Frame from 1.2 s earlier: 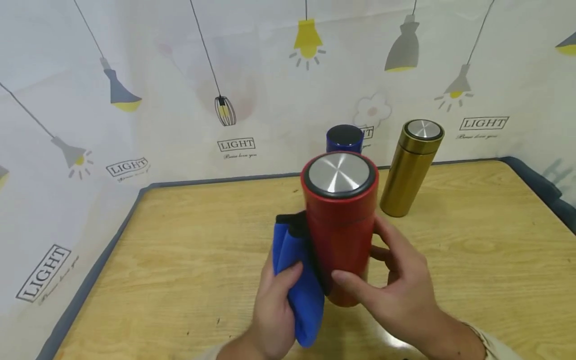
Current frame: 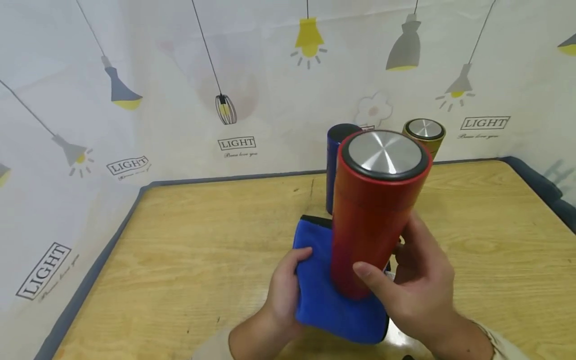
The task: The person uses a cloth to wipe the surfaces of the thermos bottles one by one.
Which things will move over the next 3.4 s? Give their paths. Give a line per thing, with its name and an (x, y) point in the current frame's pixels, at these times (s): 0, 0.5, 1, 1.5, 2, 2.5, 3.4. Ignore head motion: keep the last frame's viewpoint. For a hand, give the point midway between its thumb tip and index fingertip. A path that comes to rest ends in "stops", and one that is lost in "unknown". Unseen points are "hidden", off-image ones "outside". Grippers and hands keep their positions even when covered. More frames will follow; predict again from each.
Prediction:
red thermos bottle: (371, 217) (373, 214) (359, 203) (317, 188) (296, 189) (296, 189) (292, 184)
blue cloth with black trim: (335, 292) (343, 297) (329, 304) (321, 314) (336, 319) (340, 314) (344, 310)
left hand: (321, 247) (328, 252) (310, 266) (299, 281) (307, 299) (310, 294) (313, 290)
right hand: (364, 227) (362, 229) (362, 208) (318, 187) (298, 184) (298, 182) (296, 178)

